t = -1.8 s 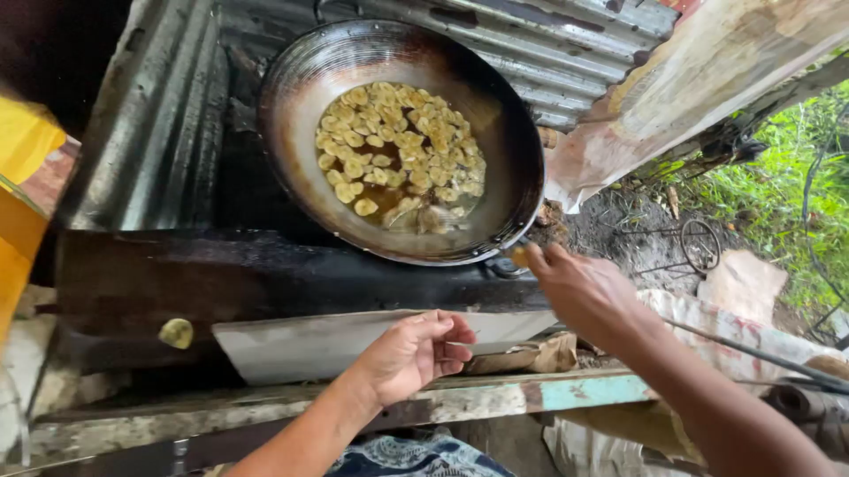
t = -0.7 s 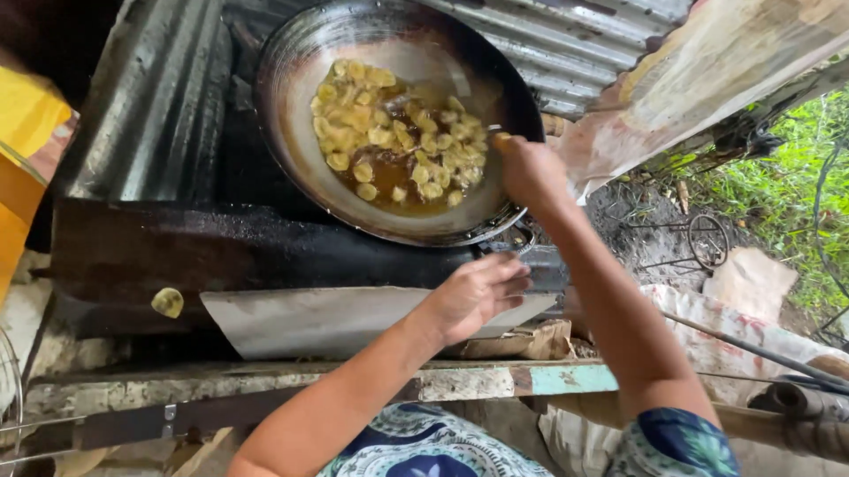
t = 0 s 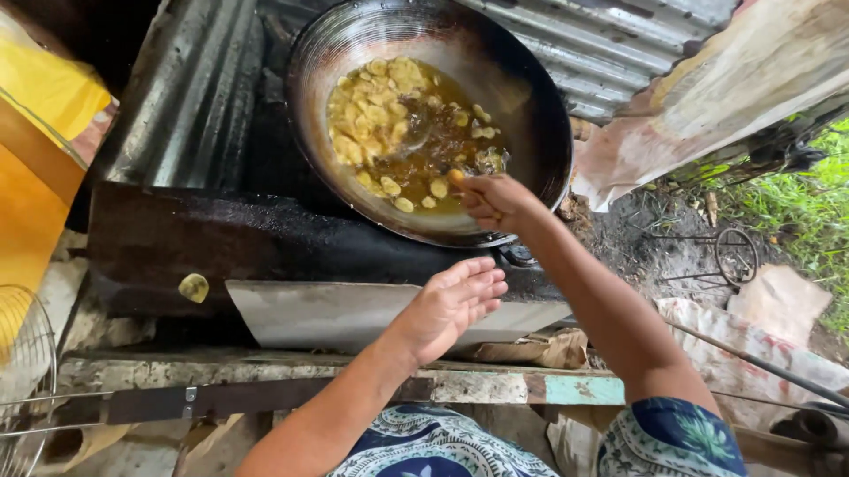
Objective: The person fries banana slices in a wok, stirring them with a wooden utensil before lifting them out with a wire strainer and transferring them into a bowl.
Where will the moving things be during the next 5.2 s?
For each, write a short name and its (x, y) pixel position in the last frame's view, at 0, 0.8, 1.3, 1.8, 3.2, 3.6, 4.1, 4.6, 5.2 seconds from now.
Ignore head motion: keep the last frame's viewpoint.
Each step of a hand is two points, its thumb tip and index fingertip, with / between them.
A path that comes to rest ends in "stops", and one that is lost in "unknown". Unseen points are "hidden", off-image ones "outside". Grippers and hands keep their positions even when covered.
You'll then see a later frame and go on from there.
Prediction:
wire strainer with wooden handle: (435, 159) (500, 117) (489, 148) (475, 133) (459, 145) (470, 135) (468, 133) (493, 152) (440, 140)
yellow banana slices: (385, 126) (440, 97) (429, 132) (424, 138) (415, 106) (410, 115) (412, 123) (411, 134) (409, 124)
left hand: (484, 277)/(495, 264) (508, 294)/(520, 283) (504, 284)/(516, 275) (507, 280)/(518, 271) (507, 283)/(516, 264) (518, 282)/(533, 273) (523, 280)/(539, 262) (531, 292)/(539, 270) (501, 274)/(510, 257)
right hand: (465, 179)/(453, 192) (520, 189)/(510, 184) (523, 193)/(524, 184) (513, 178)/(514, 170) (488, 190)/(480, 197) (496, 190)/(499, 182) (495, 172)/(485, 157) (509, 187)/(507, 199) (471, 172)/(470, 180)

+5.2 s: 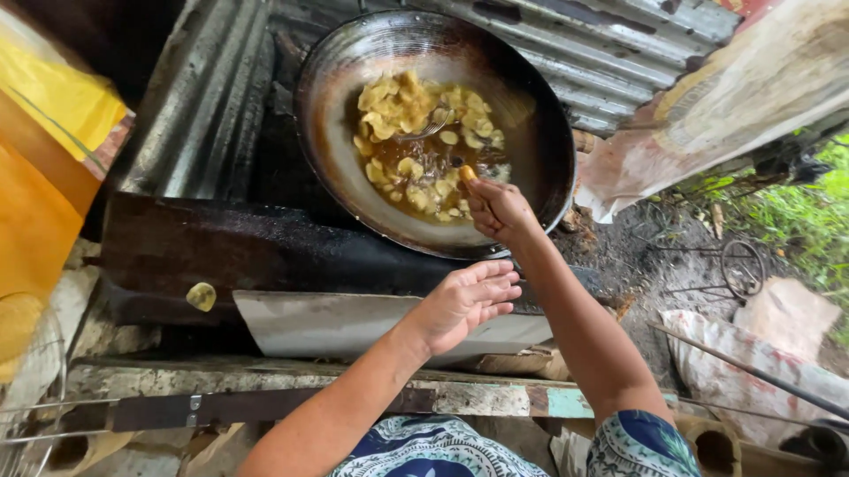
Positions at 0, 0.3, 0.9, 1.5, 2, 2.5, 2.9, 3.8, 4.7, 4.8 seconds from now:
wire strainer with wooden handle: (444, 148) (487, 138) (489, 128) (532, 167) (524, 212) (431, 153) (466, 122) (468, 155) (464, 137) (462, 143)
yellow banana slices: (414, 133) (440, 93) (424, 155) (425, 157) (417, 152) (396, 127) (430, 106) (416, 140) (411, 138) (419, 139)
left hand: (503, 283)/(512, 265) (524, 297)/(534, 280) (523, 298)/(535, 286) (530, 302)/(544, 290) (526, 303)/(541, 291) (490, 287)/(506, 277) (497, 291)/(513, 281) (530, 288)/(544, 267) (517, 285)/(533, 261) (508, 277)/(527, 252)
right hand: (475, 180)/(474, 189) (511, 194)/(509, 185) (516, 181)/(515, 171) (543, 199)/(542, 201) (568, 229)/(564, 237) (453, 174)/(457, 188) (490, 169)/(489, 185) (506, 202)/(499, 194) (493, 189)/(494, 182) (488, 183)/(487, 173)

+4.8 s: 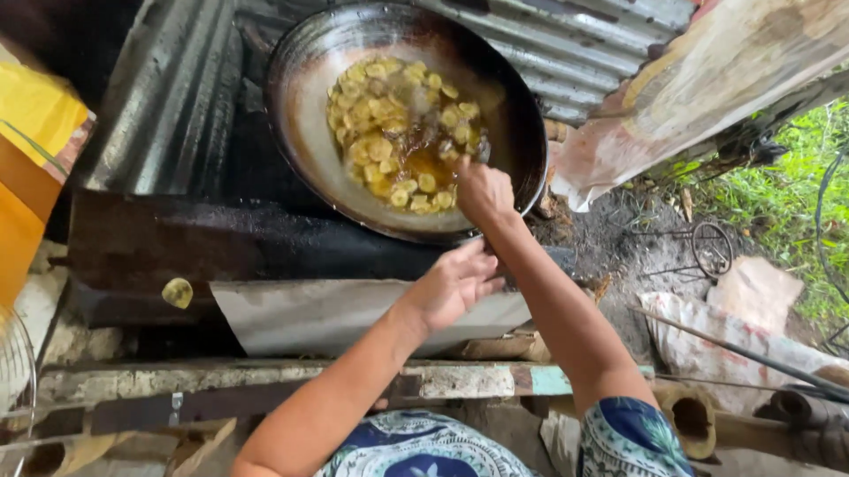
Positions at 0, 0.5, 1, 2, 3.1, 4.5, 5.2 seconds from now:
wire strainer with wooden handle: (440, 135) (434, 124) (466, 149) (404, 142) (461, 149) (434, 179) (464, 170)
yellow banana slices: (398, 133) (392, 140) (405, 156) (375, 114) (401, 128) (385, 127) (397, 142)
left hand: (490, 260)/(507, 237) (484, 244)/(496, 229) (527, 289)/(536, 265) (483, 255)/(489, 233) (525, 310)/(535, 284) (474, 419)/(467, 390) (505, 395)/(502, 357)
right hand: (467, 173)/(466, 164) (462, 161)/(463, 148) (499, 195)/(497, 180) (427, 164)/(421, 177) (483, 197)/(487, 201) (494, 207)/(489, 203) (536, 207)/(530, 194)

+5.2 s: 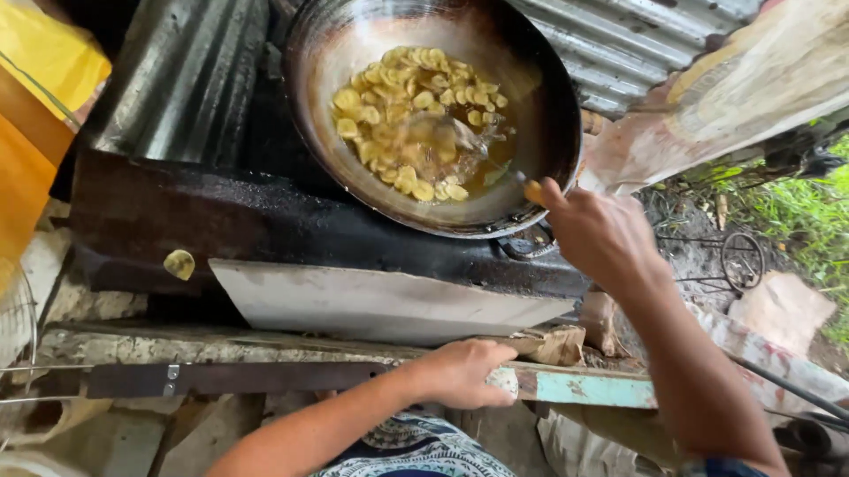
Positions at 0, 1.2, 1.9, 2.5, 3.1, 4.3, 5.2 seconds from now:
wire strainer with wooden handle: (486, 159) (510, 115) (550, 134) (430, 124) (482, 126) (479, 152) (493, 121)
yellow banana slices: (414, 123) (414, 112) (430, 105) (395, 95) (428, 117) (431, 124) (425, 129)
left hand: (509, 405)/(509, 363) (548, 304)/(544, 261) (576, 317)/(580, 269) (530, 289)/(524, 242) (557, 343)/(567, 294) (552, 343)/(569, 289) (540, 307)/(543, 261)
right hand: (561, 206)/(556, 190) (529, 150)/(529, 150) (564, 173)/(569, 183) (457, 152)/(453, 165) (507, 182)/(501, 186) (513, 203)/(521, 202) (520, 172)/(522, 168)

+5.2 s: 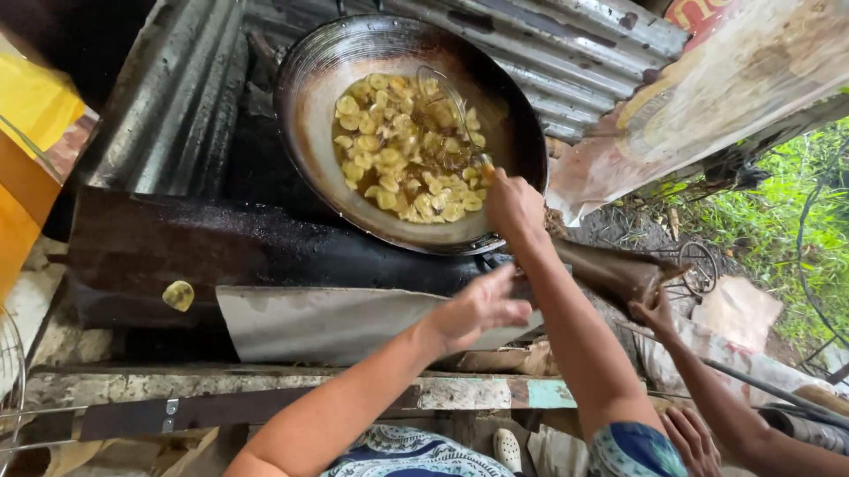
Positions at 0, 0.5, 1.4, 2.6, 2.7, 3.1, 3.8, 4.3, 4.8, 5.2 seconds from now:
wire strainer with wooden handle: (467, 139) (486, 131) (450, 189) (451, 136) (447, 130) (459, 135) (451, 173) (438, 127) (448, 152) (449, 148)
yellow banana slices: (405, 148) (398, 149) (390, 134) (404, 125) (394, 128) (407, 134) (391, 136) (396, 107) (388, 133) (378, 149)
left hand: (522, 303)/(521, 264) (524, 299)/(524, 256) (535, 323)/(538, 278) (518, 300)/(525, 269) (520, 299)/(533, 270) (519, 286)/(533, 259) (527, 315)/(537, 273) (505, 304)/(512, 263) (525, 313)/(532, 277) (522, 313)/(537, 283)
right hand: (494, 184)/(495, 181) (502, 170)/(503, 167) (490, 206)/(481, 217) (482, 183)/(485, 184) (487, 188)/(491, 181) (485, 179)/(484, 172) (473, 193)/(476, 211) (462, 170)/(460, 185) (479, 190)/(488, 193) (474, 196)/(482, 194)

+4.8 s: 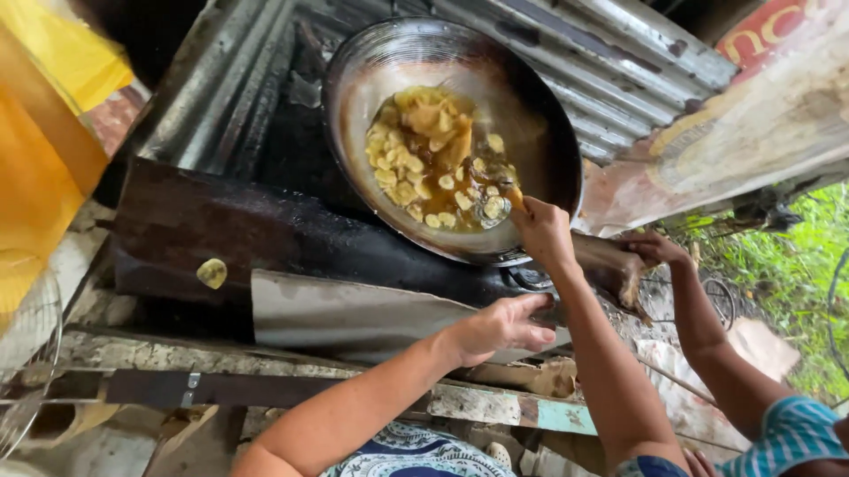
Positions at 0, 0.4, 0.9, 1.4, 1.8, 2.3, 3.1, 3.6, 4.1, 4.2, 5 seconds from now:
wire strainer with wooden handle: (483, 167) (485, 163) (475, 154) (474, 154) (518, 194) (440, 169) (487, 148) (456, 179) (478, 173) (488, 173) (492, 171)
yellow banana slices: (427, 143) (416, 157) (418, 153) (409, 164) (420, 174) (392, 144) (421, 131) (409, 150) (428, 152) (428, 156) (435, 144)
left hand: (548, 334)/(555, 298) (545, 333)/(560, 304) (537, 321)/(546, 286) (546, 335)/(546, 283) (547, 333)/(543, 293) (536, 310)/(531, 280) (543, 313)/(547, 283) (543, 319)/(552, 296) (547, 329)/(552, 295) (547, 326)/(549, 294) (558, 327)/(568, 284)
right hand: (510, 208)/(518, 211) (505, 212)/(513, 211) (501, 193)/(506, 191) (502, 191)/(499, 180) (551, 225)/(549, 234) (470, 190)/(462, 201) (502, 195)/(499, 206) (489, 217)/(492, 213) (510, 216)/(517, 216) (525, 220)/(531, 218) (527, 204)/(530, 204)

